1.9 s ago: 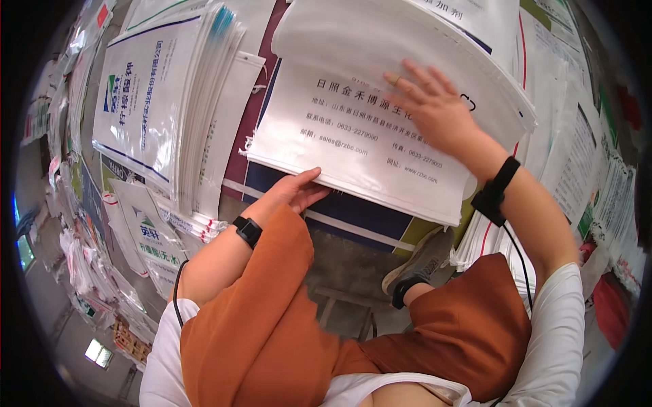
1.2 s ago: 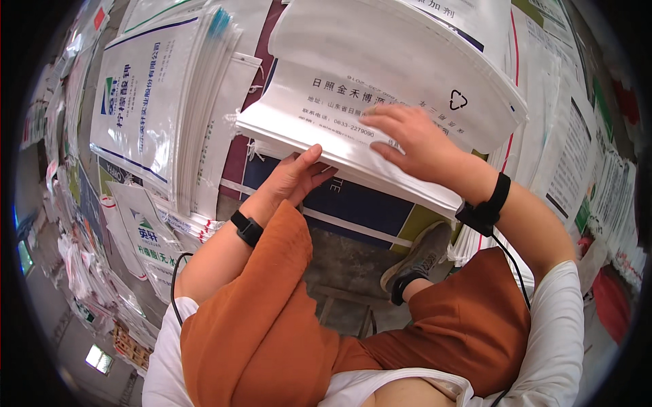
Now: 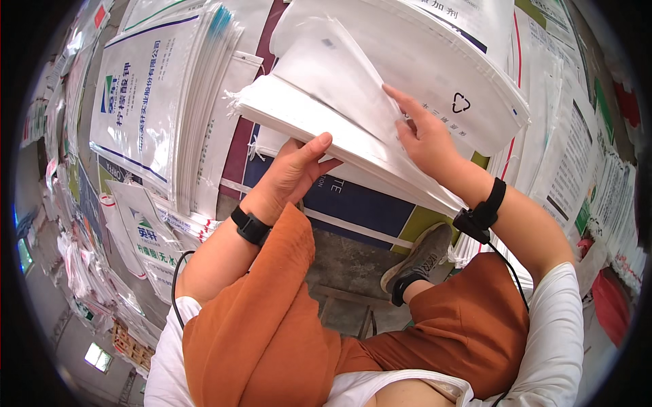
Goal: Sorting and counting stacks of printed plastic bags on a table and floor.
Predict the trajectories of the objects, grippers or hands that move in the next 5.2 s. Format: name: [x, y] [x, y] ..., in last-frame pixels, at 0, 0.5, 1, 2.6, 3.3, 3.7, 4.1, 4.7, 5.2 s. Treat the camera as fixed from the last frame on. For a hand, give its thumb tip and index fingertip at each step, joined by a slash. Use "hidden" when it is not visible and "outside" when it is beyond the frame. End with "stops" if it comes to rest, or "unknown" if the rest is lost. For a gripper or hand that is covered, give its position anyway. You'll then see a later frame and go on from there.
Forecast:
right hand: [394, 126]/[386, 106] [378, 157]/[366, 137] [376, 161]/[362, 138] [390, 141]/[372, 122] [432, 61]/[413, 39] [388, 133]/[374, 113] [376, 144]/[366, 128] [380, 144]/[368, 123] [389, 144]/[366, 126]

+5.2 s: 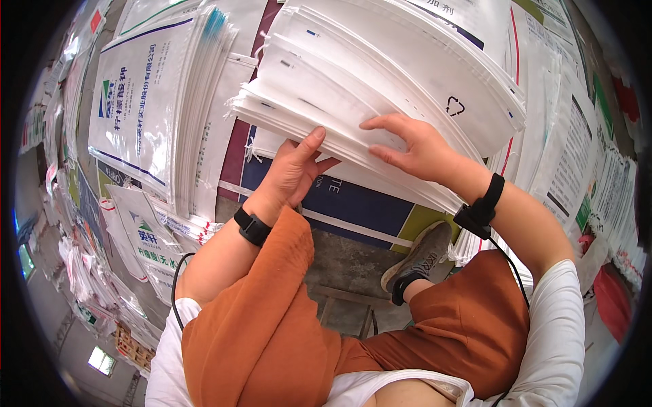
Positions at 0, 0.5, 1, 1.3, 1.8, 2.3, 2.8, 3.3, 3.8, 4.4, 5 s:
right hand: [386, 144]/[363, 126] [375, 152]/[366, 130] [378, 151]/[378, 142] [378, 155]/[379, 148] [377, 149]/[378, 140] [400, 127]/[377, 114] [378, 152]/[373, 137] [392, 117]/[379, 104] [374, 143]/[362, 126] [383, 133]/[370, 114] [382, 134]/[371, 120]

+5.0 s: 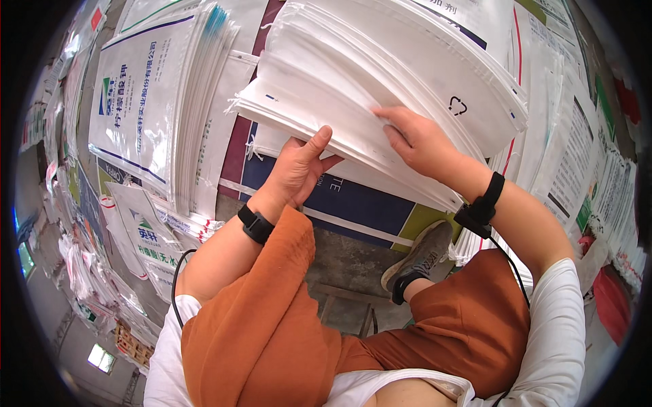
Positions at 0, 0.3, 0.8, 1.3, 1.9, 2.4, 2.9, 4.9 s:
right hand: [384, 133]/[373, 119] [378, 149]/[365, 135] [383, 143]/[367, 128] [382, 145]/[367, 133] [389, 132]/[372, 120] [380, 151]/[371, 140] [380, 149]/[362, 135] [382, 142]/[366, 129]

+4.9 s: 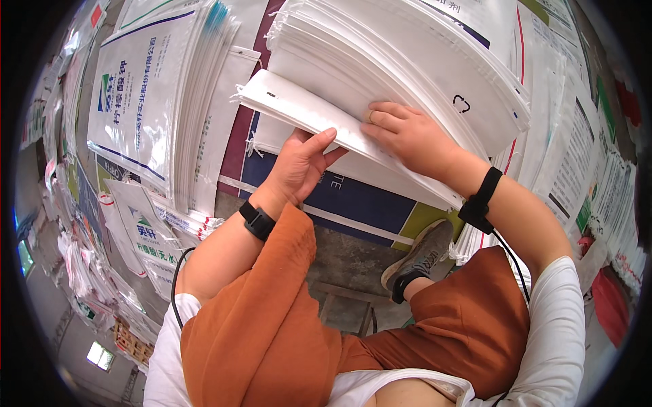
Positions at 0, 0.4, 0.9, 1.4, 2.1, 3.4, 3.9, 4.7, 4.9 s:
left hand: [332, 130]/[332, 113] [332, 126]/[334, 111] [335, 125]/[334, 108] [332, 126]/[332, 111] [333, 126]/[333, 111] [336, 126]/[336, 111] [336, 112]/[344, 97] [331, 146]/[336, 137] [337, 143]/[343, 131]
right hand: [385, 140]/[369, 126] [370, 147]/[353, 124] [375, 144]/[357, 131] [378, 140]/[357, 124] [380, 136]/[355, 119] [382, 137]/[369, 123] [381, 175]/[361, 158] [363, 165]/[357, 138] [362, 166]/[356, 138]

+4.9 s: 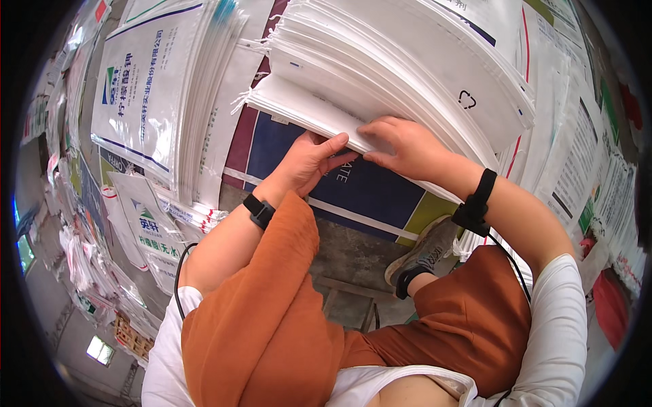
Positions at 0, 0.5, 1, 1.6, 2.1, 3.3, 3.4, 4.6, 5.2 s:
stack of white printed plastic bags: [393, 83] [393, 82] [392, 82] [391, 81] [392, 81] [392, 82] [392, 82] [393, 57] [402, 58]
left hand: [345, 135]/[350, 124] [347, 132]/[350, 121] [348, 128]/[349, 118] [348, 128]/[348, 117] [346, 126]/[348, 115] [347, 126]/[347, 116] [347, 127]/[348, 116] [345, 156]/[352, 151] [350, 153]/[362, 130]
right hand: [369, 159]/[364, 131] [382, 131]/[367, 114] [383, 136]/[369, 125] [381, 139]/[366, 123] [382, 144]/[368, 127] [384, 144]/[367, 133] [384, 144]/[368, 132] [376, 181]/[346, 160] [479, 26]/[480, 18]

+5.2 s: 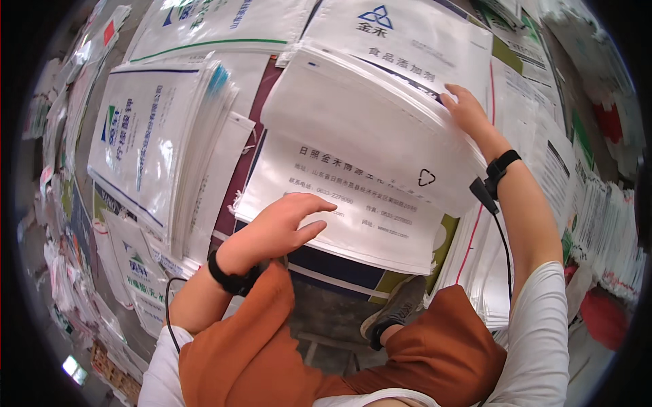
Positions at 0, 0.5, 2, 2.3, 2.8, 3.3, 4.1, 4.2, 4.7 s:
stack of white printed plastic bags: [372, 134] [364, 142] [379, 87] stops
left hand: [321, 230]/[332, 210] [312, 245]/[325, 222] [355, 276]/[373, 258] [380, 290]/[396, 273] [391, 305]/[405, 288] [400, 314]/[410, 297] [257, 335]/[258, 328] [268, 340]/[268, 334] [255, 325]/[257, 322]
right hand: [444, 95]/[446, 85] [431, 97]/[436, 113] [378, 358]/[373, 356] [390, 351]/[385, 347] [407, 352]/[402, 346] outside outside/[487, 403] [501, 403]/[510, 384] [522, 377]/[525, 349]

